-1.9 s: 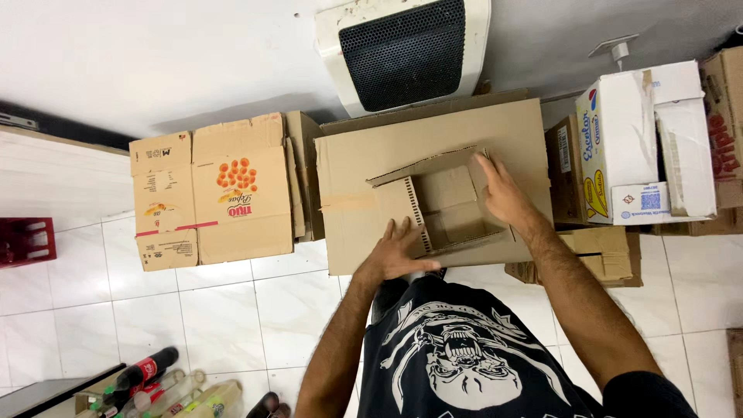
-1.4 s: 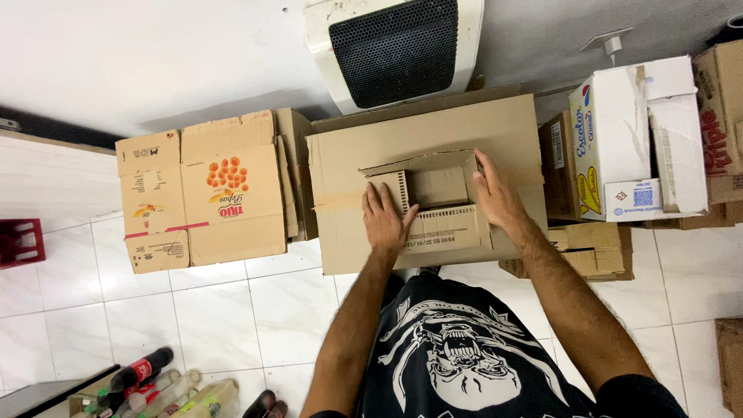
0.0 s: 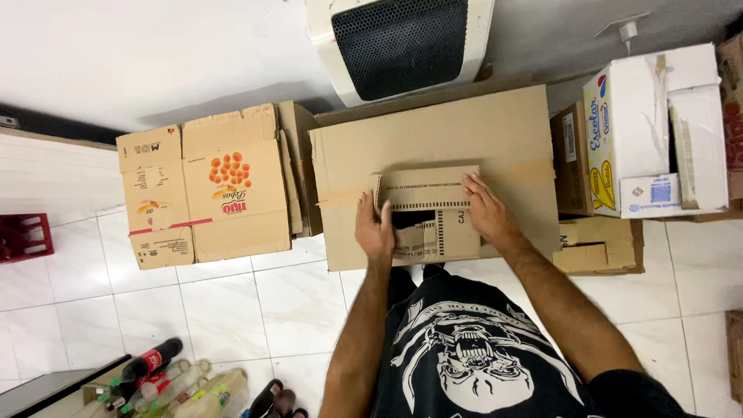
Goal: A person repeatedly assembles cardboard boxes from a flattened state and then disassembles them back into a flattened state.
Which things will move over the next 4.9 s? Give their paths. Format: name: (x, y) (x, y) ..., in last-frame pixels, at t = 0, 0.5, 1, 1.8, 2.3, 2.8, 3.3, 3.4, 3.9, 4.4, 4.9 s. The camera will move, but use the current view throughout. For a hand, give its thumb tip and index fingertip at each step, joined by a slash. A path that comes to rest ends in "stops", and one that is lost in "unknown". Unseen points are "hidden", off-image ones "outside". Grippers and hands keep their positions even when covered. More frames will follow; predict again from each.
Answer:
small brown box with black dashed stripes: (430, 215) (429, 209) (489, 268) (646, 284) (607, 249) (593, 248) (607, 254) (597, 262) stops
brown Trio Pepas box with orange cookie print: (204, 187) (204, 187) (204, 187) (204, 187) (204, 187) (204, 187) (204, 187) (204, 187) (204, 187) (204, 187) (226, 187)
left hand: (390, 202)/(371, 191) (405, 233)/(369, 210) (446, 293)/(425, 262) (606, 314)/(571, 287) (577, 285)/(546, 267) (554, 281)/(525, 266) (566, 285)/(541, 269) (570, 288)/(545, 272) (503, 314)/(485, 294) (344, 296)/(341, 285) (272, 242)/(275, 250)
right hand: (466, 198)/(465, 190) (470, 225)/(494, 202) (525, 311)/(543, 289) (684, 313)/(691, 299) (649, 271)/(657, 258) (642, 278)/(654, 250) (620, 291)/(628, 265) (606, 294)/(613, 268) (516, 307)/(514, 279) (375, 298)/(368, 271) (282, 154)/(283, 135)

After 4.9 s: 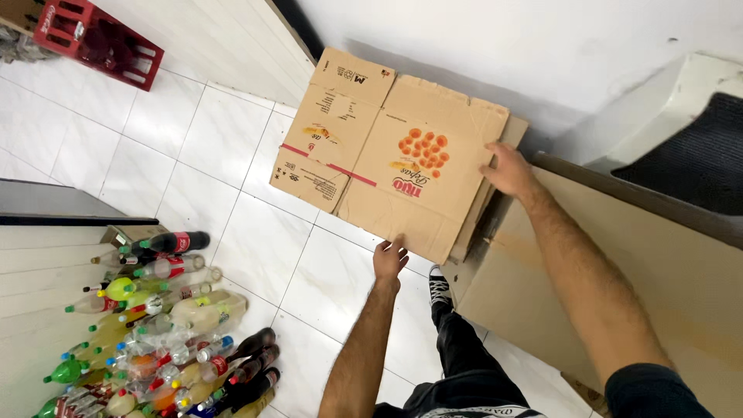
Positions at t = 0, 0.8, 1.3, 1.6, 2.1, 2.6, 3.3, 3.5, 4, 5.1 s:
brown Trio Pepas box with orange cookie print: (389, 153) (391, 182) (535, 259) (624, 297) outside (729, 406) (739, 387) outside outside (656, 294)
left hand: (402, 235)/(391, 239) (382, 272)/(379, 266) (351, 300)/(348, 280) (397, 355)/(388, 308) (513, 346)/(497, 287) (630, 381)/(559, 277) (559, 362)/(598, 318) (596, 406)/(643, 367) (653, 415)/(629, 381) (617, 245)/(605, 202)
right hand: (480, 165)/(488, 145) (485, 143)/(494, 140) (672, 345)/(663, 336) unknown

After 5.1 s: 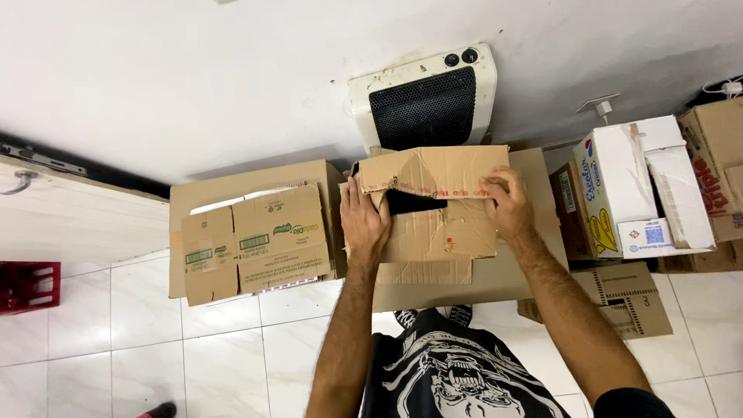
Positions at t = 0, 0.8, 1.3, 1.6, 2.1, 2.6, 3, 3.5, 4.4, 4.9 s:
brown Trio Pepas box with orange cookie print: (432, 211) (435, 209) (436, 217) (433, 228) (460, 191) (460, 240) (461, 233) (456, 221) (451, 225) (449, 233)
left hand: (384, 197)/(361, 177) (400, 204)/(361, 173) (402, 220)/(353, 187) (397, 245)/(363, 212) (376, 289)/(373, 258) (373, 250)/(377, 239) (445, 329)/(434, 276) (444, 249)/(425, 235) (416, 221)/(386, 193) (383, 235)/(379, 215)
right hand: (484, 186)/(483, 182) (457, 183)/(474, 180) (445, 175)/(463, 141) (479, 203)/(503, 183) (614, 246)/(592, 236) (560, 233)/(541, 216) (533, 224)/(543, 194) (497, 197)/(506, 176) (481, 178)/(480, 170) (482, 210)/(480, 208)

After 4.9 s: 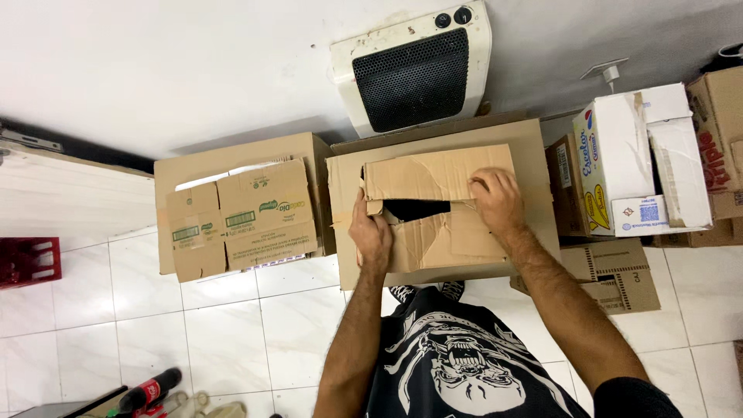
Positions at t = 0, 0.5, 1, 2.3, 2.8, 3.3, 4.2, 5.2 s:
brown Trio Pepas box with orange cookie print: (439, 209) (436, 205) (433, 218) outside outside outside outside outside
left hand: (371, 211)/(366, 190) (414, 219)/(386, 192) (391, 251)/(369, 232) outside outside outside outside outside
right hand: (473, 185)/(471, 183) (466, 205)/(466, 180) (490, 262)/(508, 240) outside outside outside outside outside

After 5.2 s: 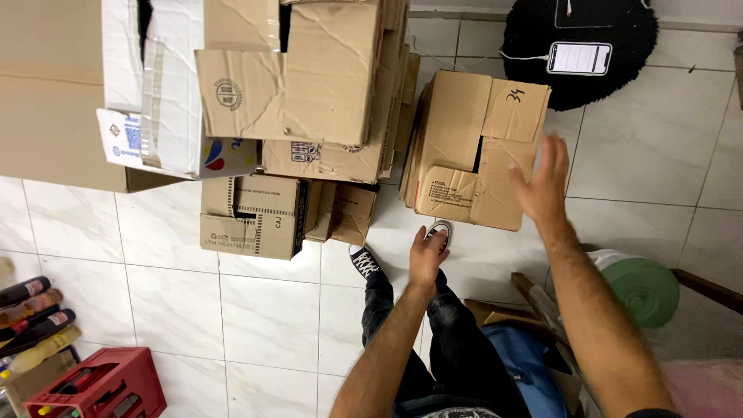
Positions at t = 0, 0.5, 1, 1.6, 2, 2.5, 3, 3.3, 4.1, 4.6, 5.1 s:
left hand: (444, 230)/(422, 230) (357, 264)/(338, 239) (70, 361)/(79, 320) outside outside outside outside outside outside outside outside
right hand: (513, 166)/(546, 132) (372, 248)/(364, 218) (85, 331)/(68, 305) outside outside outside outside outside (5, 63)/(29, 49) outside outside

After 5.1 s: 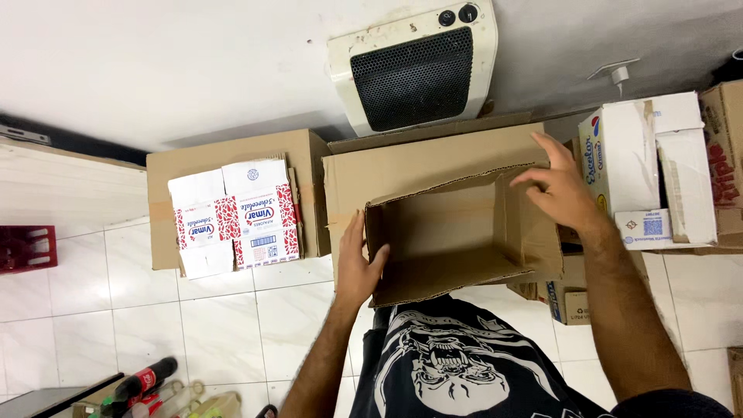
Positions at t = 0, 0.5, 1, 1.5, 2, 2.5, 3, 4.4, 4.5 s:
brown box with green print: (455, 235) (463, 217) (451, 211) (446, 210) (448, 216) (449, 197) (448, 225) (445, 218) (442, 218)
left hand: (385, 249)/(358, 211) (447, 284)/(421, 259) (427, 216)/(381, 190) (398, 210)/(369, 191) (387, 207)/(365, 193) (361, 217)/(357, 203) (390, 244)/(373, 223) (418, 219)/(376, 197) (411, 218)/(380, 199)
right hand: (531, 189)/(516, 181) (516, 181)/(496, 152) (494, 161)/(504, 148) (495, 182)/(495, 185) (488, 197)/(493, 194) (540, 181)/(539, 161) (505, 219)/(523, 190) (478, 183)/(495, 149) (481, 190)/(477, 177)

